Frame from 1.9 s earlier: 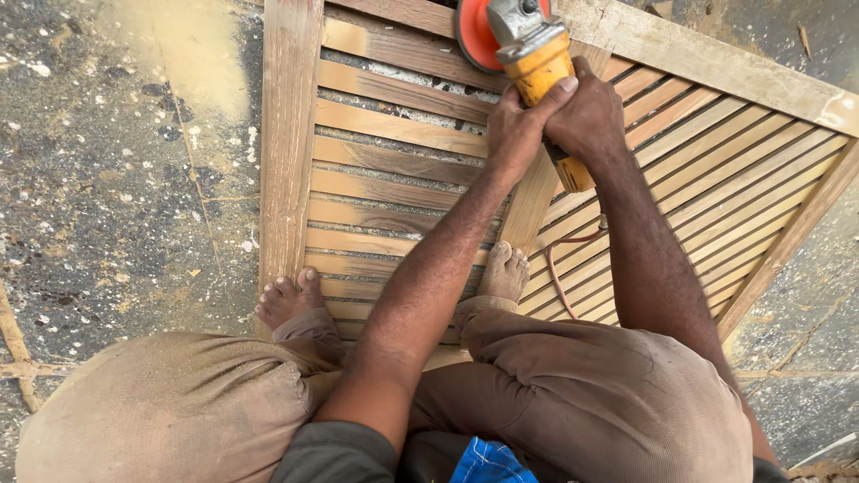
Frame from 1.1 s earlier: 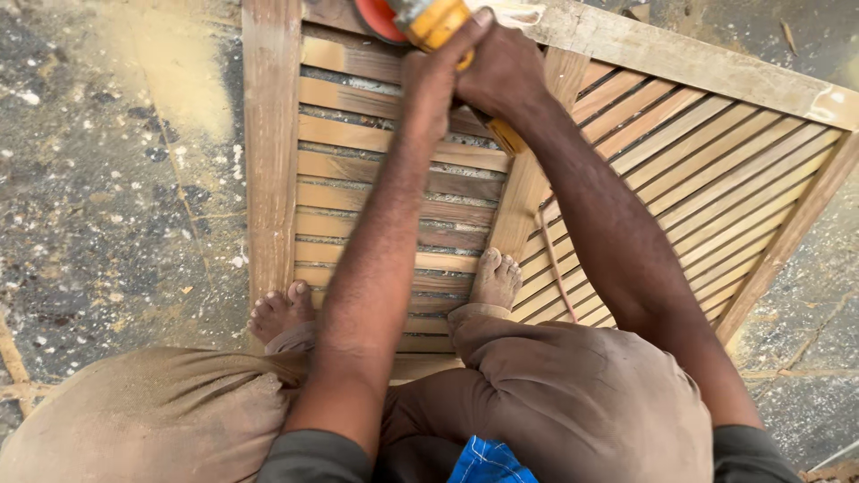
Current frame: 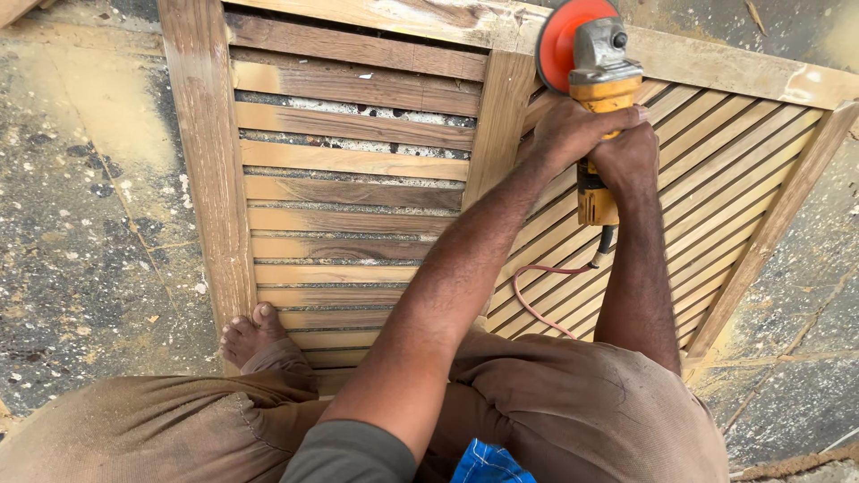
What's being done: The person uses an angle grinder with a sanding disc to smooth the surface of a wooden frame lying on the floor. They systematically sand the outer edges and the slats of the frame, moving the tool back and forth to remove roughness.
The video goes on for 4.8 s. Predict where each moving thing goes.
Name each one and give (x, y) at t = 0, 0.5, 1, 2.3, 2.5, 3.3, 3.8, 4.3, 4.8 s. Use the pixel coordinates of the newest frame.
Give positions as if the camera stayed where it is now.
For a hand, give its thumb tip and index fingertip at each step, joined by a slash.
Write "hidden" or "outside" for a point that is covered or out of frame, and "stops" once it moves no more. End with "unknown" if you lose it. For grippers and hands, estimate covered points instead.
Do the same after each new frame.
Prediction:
yellow angle grinder with orange sanding disc: (603, 97) (384, 44) (508, 49) (466, 84) (503, 96) (553, 103) (426, 38) (593, 92) (475, 79)
left hand: (637, 118)/(618, 115) (429, 51)/(425, 48) (539, 61)/(537, 66) (497, 92)/(492, 87) (535, 108)/(531, 107) (587, 119)/(580, 113) (463, 43)/(460, 43) (625, 109)/(611, 104) (511, 90)/(503, 84)
right hand: (581, 132)/(599, 126) (405, 100)/(434, 59) (499, 97)/(530, 77) (462, 128)/(491, 97) (500, 141)/(526, 120) (542, 152)/(561, 127) (435, 88)/(470, 49) (572, 133)/(594, 128) (478, 126)/(504, 94)

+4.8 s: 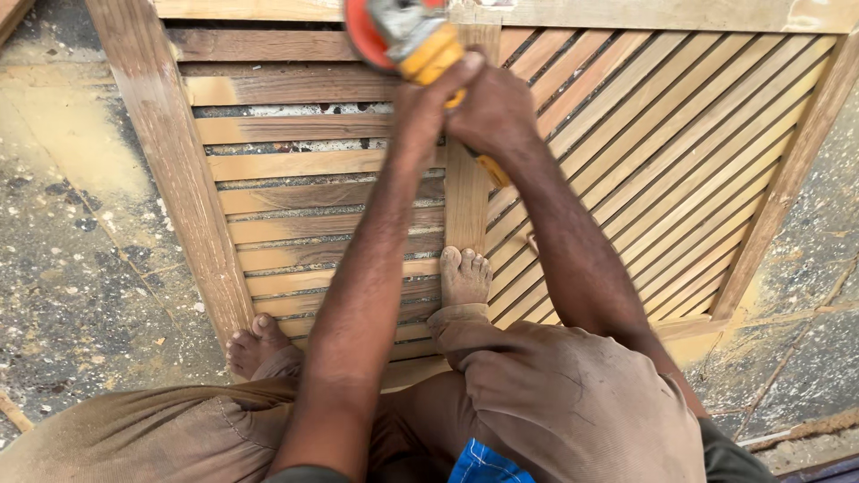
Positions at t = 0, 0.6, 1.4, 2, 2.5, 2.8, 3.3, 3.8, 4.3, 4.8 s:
yellow angle grinder with orange sanding disc: (432, 60) (530, 77) (369, 21) (378, 56) (511, 48) (618, 50) (445, 47) (559, 57) (480, 60) (589, 77)
left hand: (468, 67)/(464, 61) (562, 92)/(556, 87) (402, 22)/(407, 21) (409, 60)/(415, 58) (547, 58)/(544, 59) (653, 69)/(645, 67) (487, 51)/(482, 49) (592, 70)/(587, 67) (520, 68)/(514, 63) (620, 93)/(616, 88)
right hand: (444, 109)/(468, 71) (524, 126)/(553, 108) (384, 73)/(415, 41) (400, 105)/(428, 68) (505, 103)/(538, 78) (592, 94)/(621, 79) (467, 98)/(485, 62) (547, 109)/(583, 77) (485, 109)/(515, 69) (568, 124)/(602, 97)

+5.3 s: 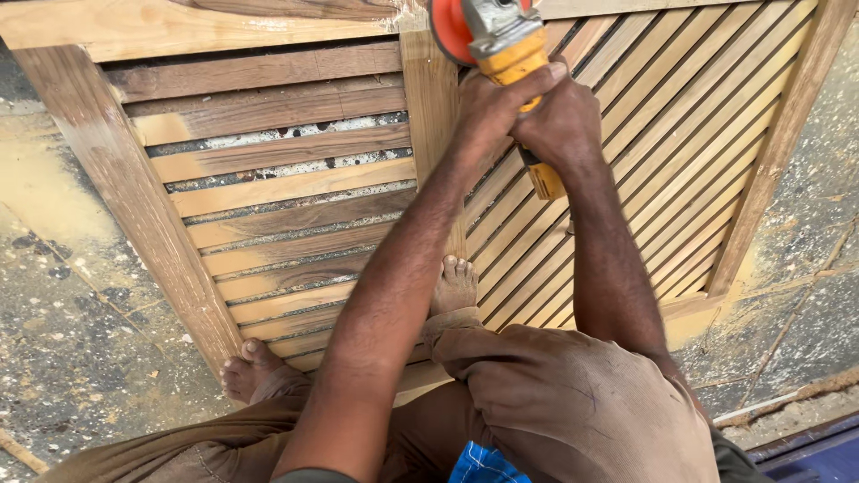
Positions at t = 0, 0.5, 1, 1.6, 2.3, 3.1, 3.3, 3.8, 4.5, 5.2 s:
yellow angle grinder with orange sanding disc: (514, 64) (529, 64) (232, 57) (483, 50) (623, 52) (596, 67) (594, 67) (473, 120) (469, 92) (393, 77)
left hand: (557, 80)/(552, 70) (561, 81)/(555, 71) (262, 48)/(279, 36) (514, 59)/(519, 50) (657, 66)/(635, 68) (627, 80)/(613, 76) (626, 80)/(609, 80) (511, 122)/(496, 111) (506, 108)/(497, 110) (429, 82)/(424, 71)
right hand: (516, 113)/(549, 80) (514, 113)/(541, 95) (284, 102)/(305, 54) (486, 102)/(515, 84) (595, 87)/(619, 87) (577, 105)/(606, 85) (569, 105)/(593, 95) (477, 149)/(497, 109) (476, 137)/(494, 119) (405, 118)/(432, 77)

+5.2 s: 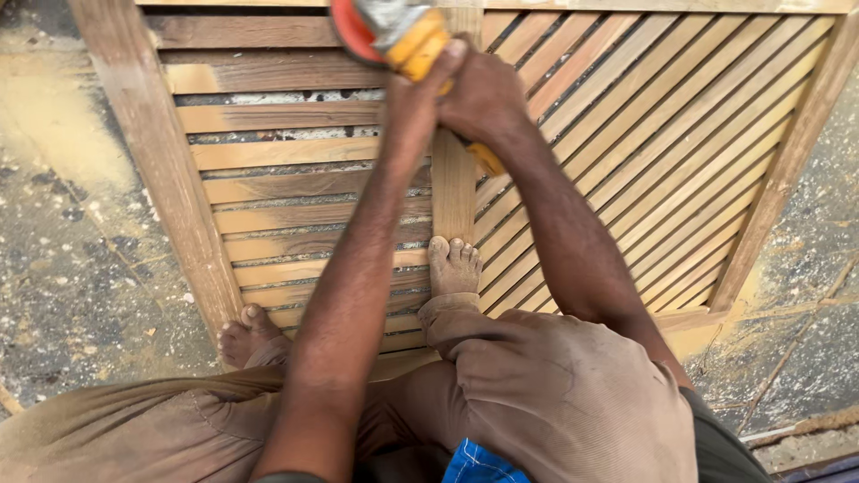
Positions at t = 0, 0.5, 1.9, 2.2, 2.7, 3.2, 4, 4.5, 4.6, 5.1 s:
yellow angle grinder with orange sanding disc: (420, 50) (478, 34) (472, 26) (512, 28) (413, 29) (500, 101) (506, 101) (568, 76) (617, 68) (699, 57)
left hand: (455, 53)/(450, 48) (508, 38)/(506, 37) (511, 32)/(496, 34) (541, 37)/(520, 32) (449, 29)/(438, 27) (534, 109)/(518, 97) (537, 111)/(519, 106) (575, 112)/(545, 103) (567, 140)/(536, 121) (495, 171)/(477, 173)
right hand: (427, 93)/(457, 56) (478, 70)/(510, 33) (475, 47)/(509, 24) (491, 51)/(538, 11) (422, 64)/(453, 10) (499, 126)/(526, 105) (501, 138)/(524, 122) (555, 112)/(588, 80) (590, 106)/(628, 77) (656, 91)/(695, 71)

